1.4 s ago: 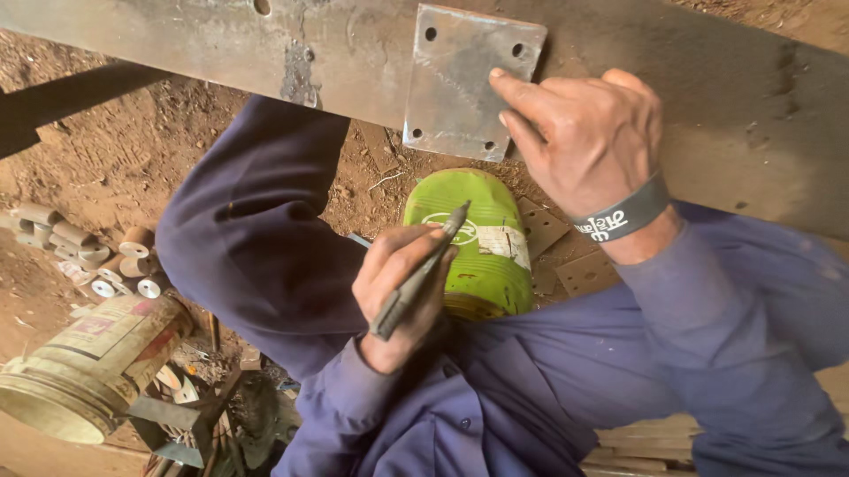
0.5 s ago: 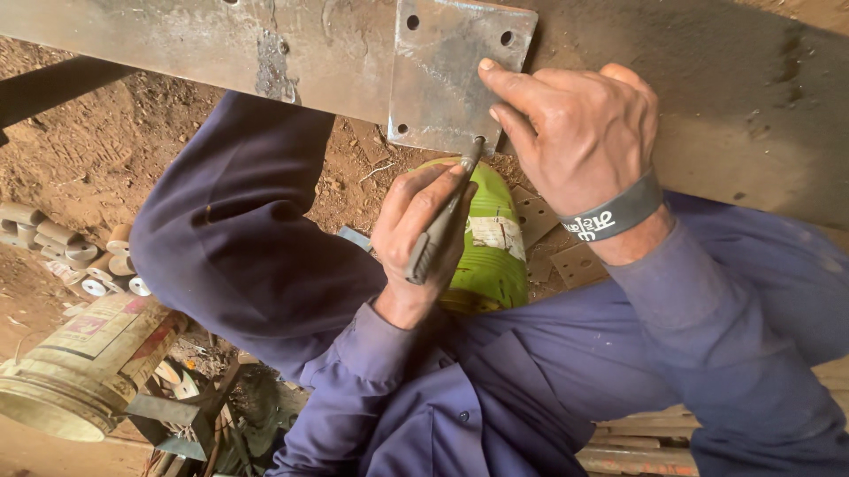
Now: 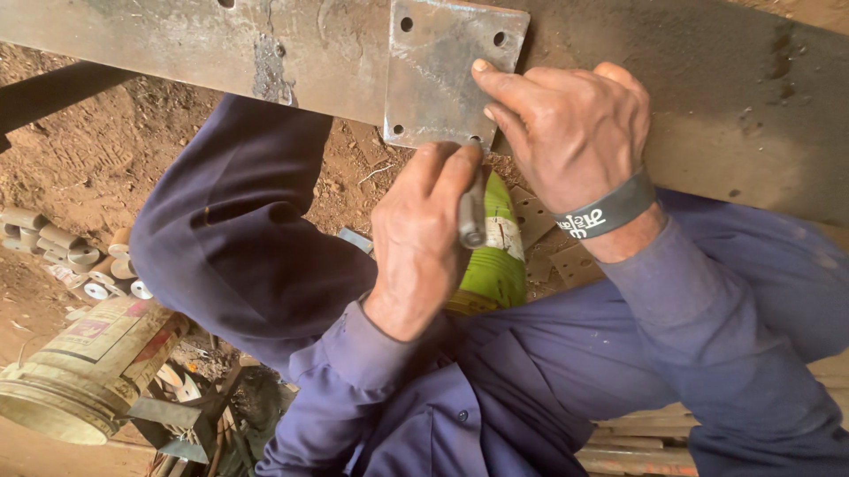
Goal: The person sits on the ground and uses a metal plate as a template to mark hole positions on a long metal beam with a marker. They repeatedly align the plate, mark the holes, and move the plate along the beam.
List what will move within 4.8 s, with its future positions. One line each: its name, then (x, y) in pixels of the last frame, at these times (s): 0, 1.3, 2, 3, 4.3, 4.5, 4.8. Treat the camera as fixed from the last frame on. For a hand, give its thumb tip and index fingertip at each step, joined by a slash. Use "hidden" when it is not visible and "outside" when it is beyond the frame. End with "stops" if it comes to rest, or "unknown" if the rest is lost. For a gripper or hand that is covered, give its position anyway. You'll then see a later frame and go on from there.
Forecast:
dark grey marker pen: (472, 209) (403, 138) (438, 46) (461, 126) (548, 92) (491, 69) (444, 17)
square steel template plate with four holes: (452, 76) (452, 76) (442, 49) (479, 135) (574, 123) (565, 131) (565, 131)
blue-grey square metal plate: hidden hidden hidden (452, 93) (452, 93) (452, 93) (453, 63)
left hand: (475, 180)/(474, 152) (440, 139)/(383, 98) (488, 77)/(373, 38) (493, 159)/(408, 111) (547, 114)/(498, 54) (517, 101)/(434, 41) (495, 48)/(381, 9)
right hand: (494, 110)/(485, 78) (575, 25)/outside (579, 22)/outside outside outside outside outside

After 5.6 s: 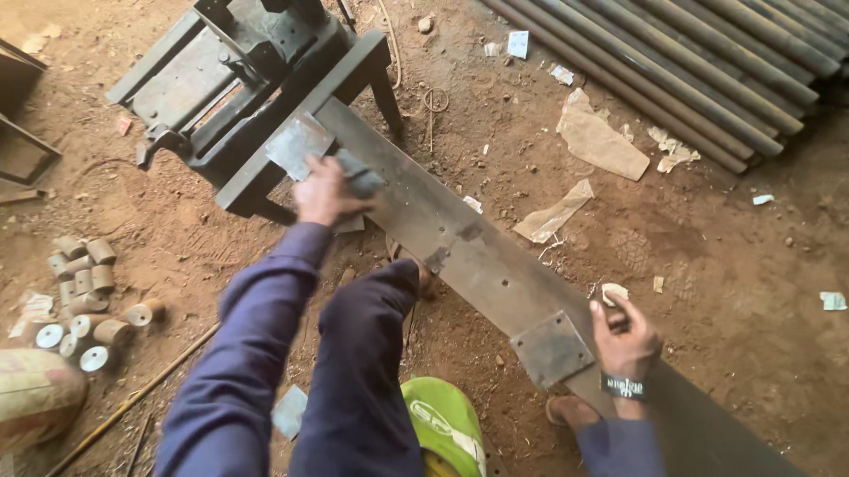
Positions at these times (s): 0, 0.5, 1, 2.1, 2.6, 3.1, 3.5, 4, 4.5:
dark grey marker pen: hidden hidden hidden hidden (329, 431) (149, 317) (469, 263) (451, 256) (468, 310)
blue-grey square metal plate: (357, 174) (297, 147) stops
blue-grey square metal plate: hidden (316, 420) (316, 420) (329, 419) (287, 367) (209, 271) (497, 295) (489, 289) (499, 292)
left hand: (372, 211)/(328, 163) (318, 178)/(267, 134) (335, 431)/(326, 416) (323, 410)/(324, 403) (322, 425)/(325, 428) (173, 303)/(165, 314) (482, 287)/(469, 277) (462, 281)/(447, 266) (469, 314)/(474, 279)
right hand: (596, 307)/(611, 295) (606, 318)/(618, 310) (464, 398)/(471, 373) (496, 452)/(517, 434) (474, 432)/(497, 417) (490, 395)/(497, 374) (607, 341)/(623, 322) (612, 325)/(626, 310) (595, 327)/(609, 312)

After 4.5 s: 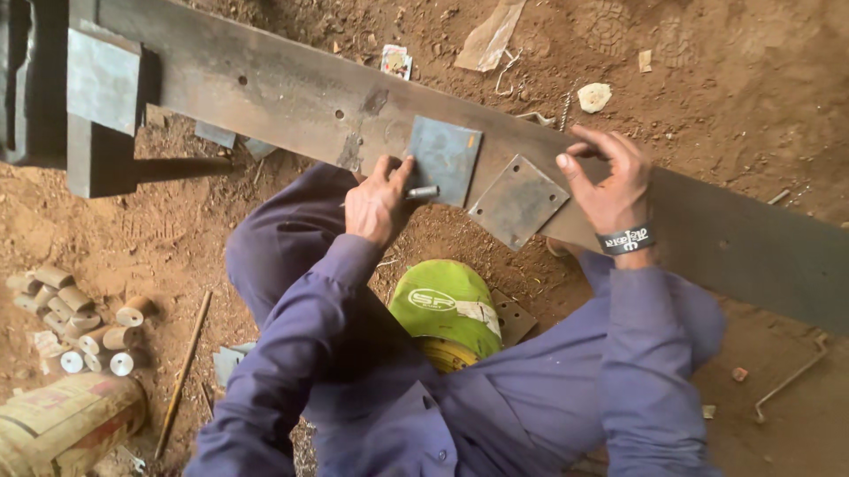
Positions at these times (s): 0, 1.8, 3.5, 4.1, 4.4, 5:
dark grey marker pen: (419, 193) hidden hidden (492, 225) (534, 187) (491, 171)
square steel template plate with four holes: (517, 201) (517, 201) (517, 201) (517, 201) (526, 193) (497, 178)

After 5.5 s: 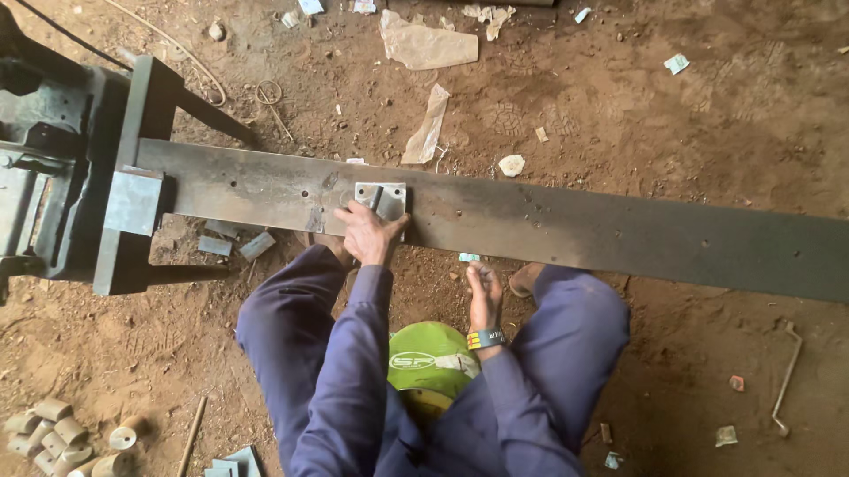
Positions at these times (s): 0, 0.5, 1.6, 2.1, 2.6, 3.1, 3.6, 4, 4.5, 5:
dark grey marker pen: (377, 199) (379, 200) (364, 227) (355, 239) (351, 247) (350, 244) (352, 244) (352, 243) (363, 222) (385, 218)
square steel template plate with four holes: (381, 208) (384, 208) (391, 217) (390, 224) (392, 226) (393, 226) (394, 225) (395, 226) (391, 218) (394, 217)
left hand: (408, 215)/(355, 206) (409, 218)/(359, 208) (359, 237)/(359, 220) (353, 245)/(359, 225) (361, 241)/(359, 232) (362, 236)/(362, 229) (362, 238)/(362, 229) (362, 236)/(363, 228) (361, 230)/(366, 196) (361, 245)/(381, 179)
right hand: (469, 263)/(472, 257) (463, 261)/(466, 254) (429, 269)/(420, 184) (422, 275)/(422, 206) (419, 272)/(424, 211) (418, 279)/(427, 213) (416, 274)/(426, 213) (417, 278)/(430, 215) (421, 270)/(425, 197) (429, 263)/(423, 185)

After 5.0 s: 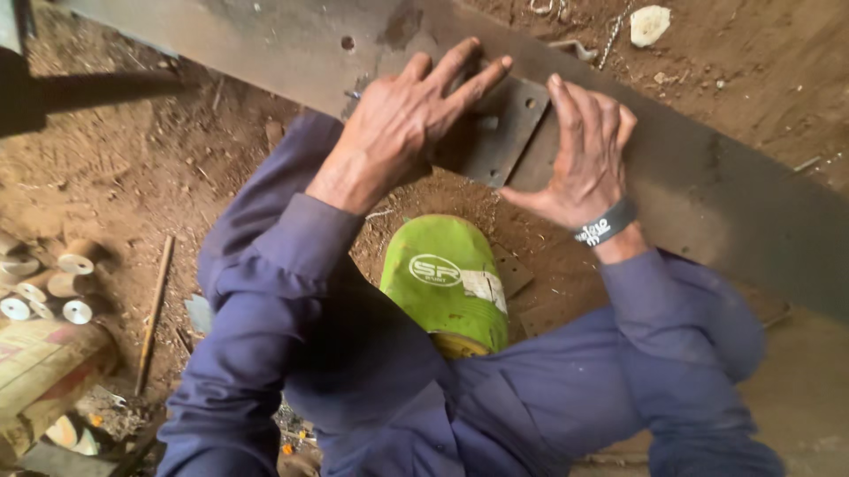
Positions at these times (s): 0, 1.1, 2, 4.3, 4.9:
dark grey marker pen: (475, 123) (459, 126) (463, 119) (502, 331) (645, 261)
left hand: (418, 146)/(496, 53) (428, 134)/(481, 43) (424, 120)/(476, 35) (490, 342)/(528, 298) (657, 285)/(663, 262)
right hand: (505, 191)/(559, 81) (507, 191)/(555, 102) (503, 191)/(555, 105) unknown

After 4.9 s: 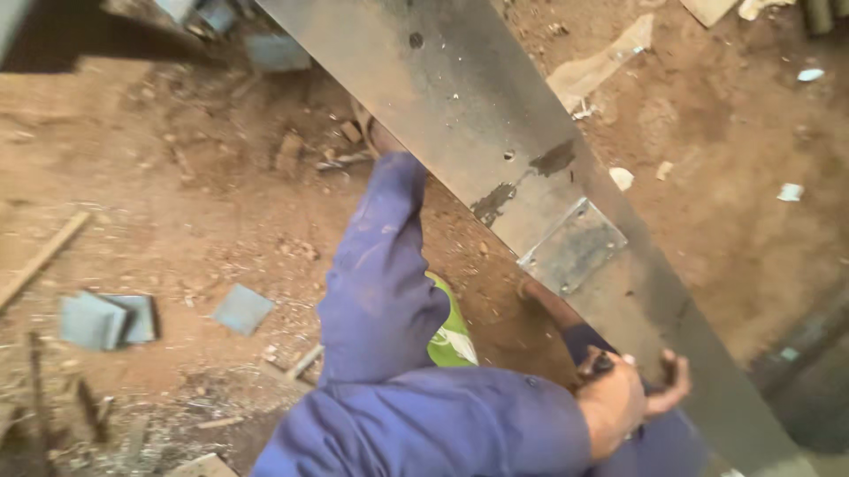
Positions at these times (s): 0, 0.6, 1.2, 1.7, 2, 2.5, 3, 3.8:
dark grey marker pen: (601, 364) (699, 410) (599, 223) (490, 231) (478, 206) (471, 201) (485, 200) (501, 223)
left hand: (607, 386)/(615, 368) (650, 402)/(664, 390) (556, 232)/(561, 228) (487, 251)/(493, 233) (485, 233)/(485, 221) (476, 232)/(480, 223) (494, 224)/(493, 210) (500, 240)/(511, 216)
right hand: (633, 357)/(680, 361) (621, 355)/(652, 343) (625, 270)/(642, 248) (588, 302)/(570, 271) (597, 298)/(555, 264) (610, 292)/(555, 262) (612, 285)/(577, 250) (598, 306)/(573, 263)

